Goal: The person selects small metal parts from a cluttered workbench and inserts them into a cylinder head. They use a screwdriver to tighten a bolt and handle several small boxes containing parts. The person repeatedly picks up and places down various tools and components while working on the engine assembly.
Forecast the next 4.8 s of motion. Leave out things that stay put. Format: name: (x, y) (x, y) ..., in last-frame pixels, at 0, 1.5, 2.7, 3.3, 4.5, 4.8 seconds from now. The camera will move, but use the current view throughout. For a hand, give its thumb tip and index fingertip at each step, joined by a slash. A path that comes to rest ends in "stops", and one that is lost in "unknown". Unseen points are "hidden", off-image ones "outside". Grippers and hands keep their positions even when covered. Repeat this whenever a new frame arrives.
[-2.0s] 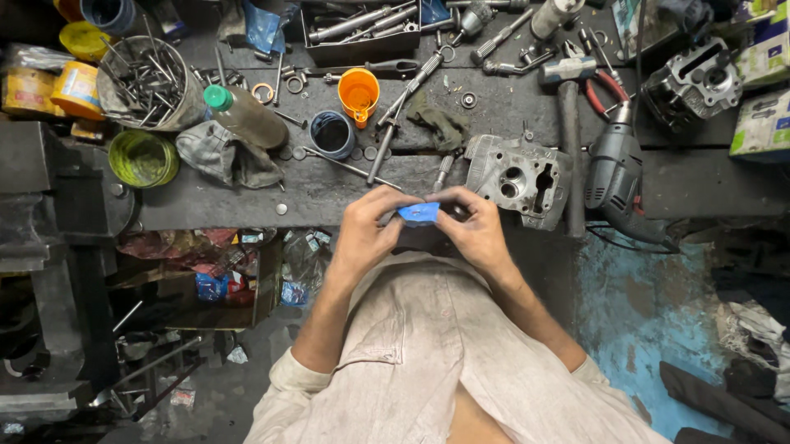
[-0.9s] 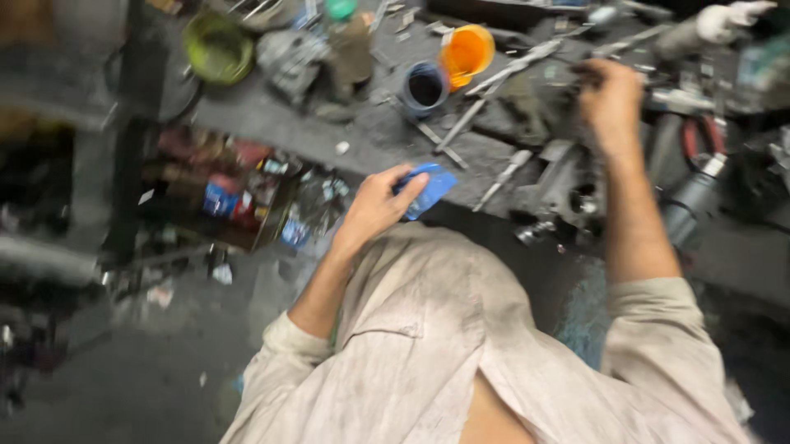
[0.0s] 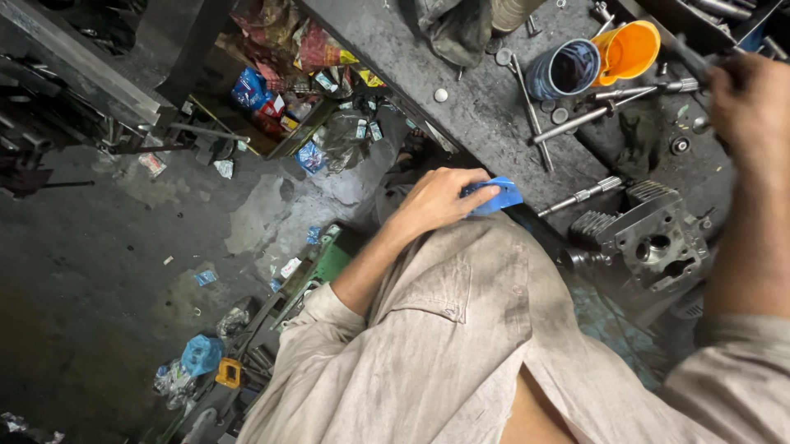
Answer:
small blue plastic packet: (495, 195) (466, 105) (446, 124) (492, 135) (530, 157) (495, 221)
thin blade tool with dark handle: (689, 57) (484, 115) (523, 79) stops
small metal valve guide: hidden hidden hidden hidden (557, 180) (583, 186)
small metal valve guide: hidden hidden hidden hidden (563, 187) (585, 198)
left hand: (496, 193)/(489, 186) (465, 93)/(456, 88) (441, 124)/(436, 97) (501, 111)/(492, 114) (531, 160)/(529, 158) (500, 177)/(504, 162)
right hand: (712, 76)/(711, 79) (493, 166)/(488, 129) (478, 114)/(471, 102) (511, 160)/(520, 154) (595, 172)/(574, 154) (615, 185)/(593, 145)

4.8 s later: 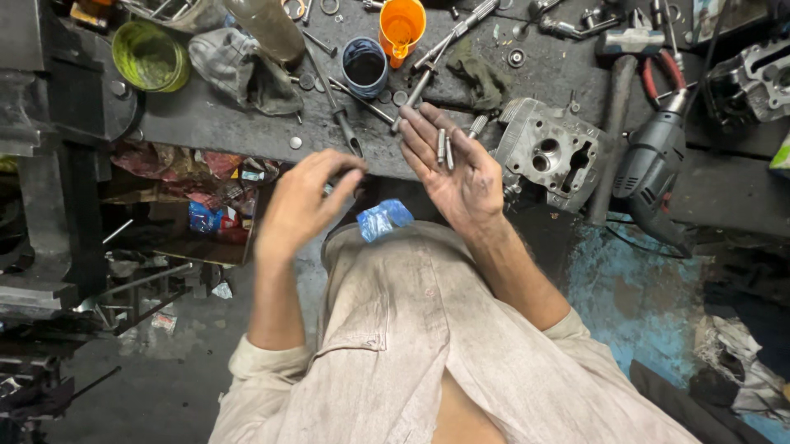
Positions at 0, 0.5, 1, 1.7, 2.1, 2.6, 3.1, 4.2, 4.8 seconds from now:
small metal valve guide: (441, 146) (423, 150) (420, 152) outside hidden hidden hidden hidden hidden
small metal valve guide: (449, 154) (432, 162) (434, 163) (462, 156) (485, 176) (458, 153) (484, 100) (481, 164) (486, 142)
left hand: (361, 183)/(359, 169) (425, 176)/(410, 130) (421, 177)/(409, 138) outside outside outside (416, 67)/(434, 63) (486, 173)/(478, 153) (491, 145)/(491, 133)
right hand: (461, 130)/(425, 109) (459, 129)/(405, 116) (459, 131)/(410, 122) (476, 136)/(467, 131) (506, 160)/(497, 152) (473, 139)/(467, 131) (505, 113)/(499, 84) (543, 183)/(521, 130) (599, 156)/(569, 177)

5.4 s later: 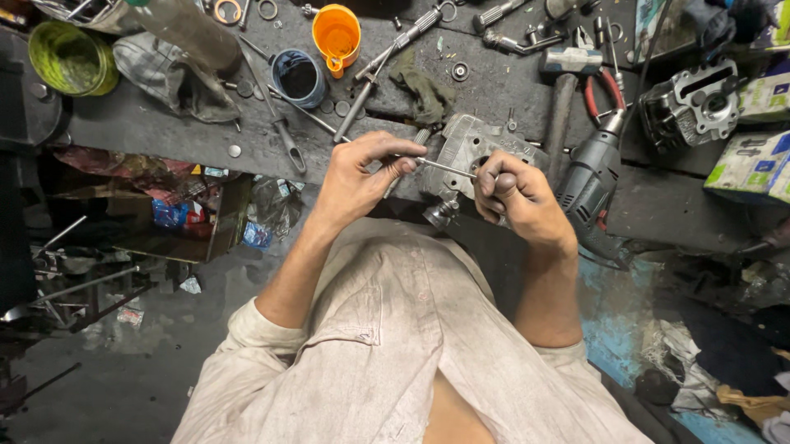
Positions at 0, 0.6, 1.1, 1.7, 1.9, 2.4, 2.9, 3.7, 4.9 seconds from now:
small metal valve guide: (407, 158) (423, 175) (371, 128) (369, 147) (373, 147) (390, 133) (167, 243) (398, 155) (359, 107)
thin-stemmed engine valve: (449, 169) (438, 176) (401, 156) (388, 164) (390, 161) hidden hidden (438, 162) (400, 143)
left hand: (415, 167)/(418, 149) (424, 185)/(422, 154) (389, 140)/(389, 131) (378, 153)/(379, 142) (370, 148)/(375, 142) (365, 148)/(409, 112) (235, 198)/(245, 155) (399, 164)/(403, 145) (393, 134)/(389, 117)
right hand: (509, 179)/(487, 192) (459, 176)/(444, 187) (425, 175)/(417, 185) (409, 188)/(396, 186) (409, 182)/(401, 182) (409, 145)/(438, 116) (421, 110)/(418, 100) (486, 157)/(470, 178) (425, 182)/(416, 178)

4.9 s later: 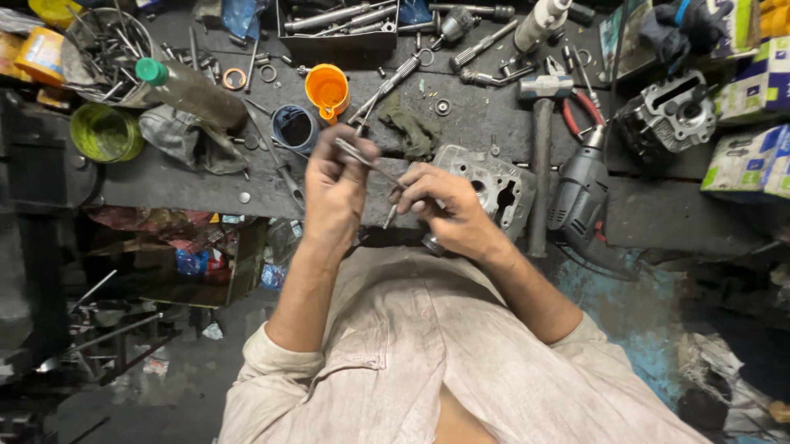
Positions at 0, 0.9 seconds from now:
small metal valve guide: (349, 149) (244, 346)
left hand: (382, 169)/(377, 154) (261, 333)/(271, 305)
right hand: (416, 210)/(406, 207) (419, 133)/(399, 103)

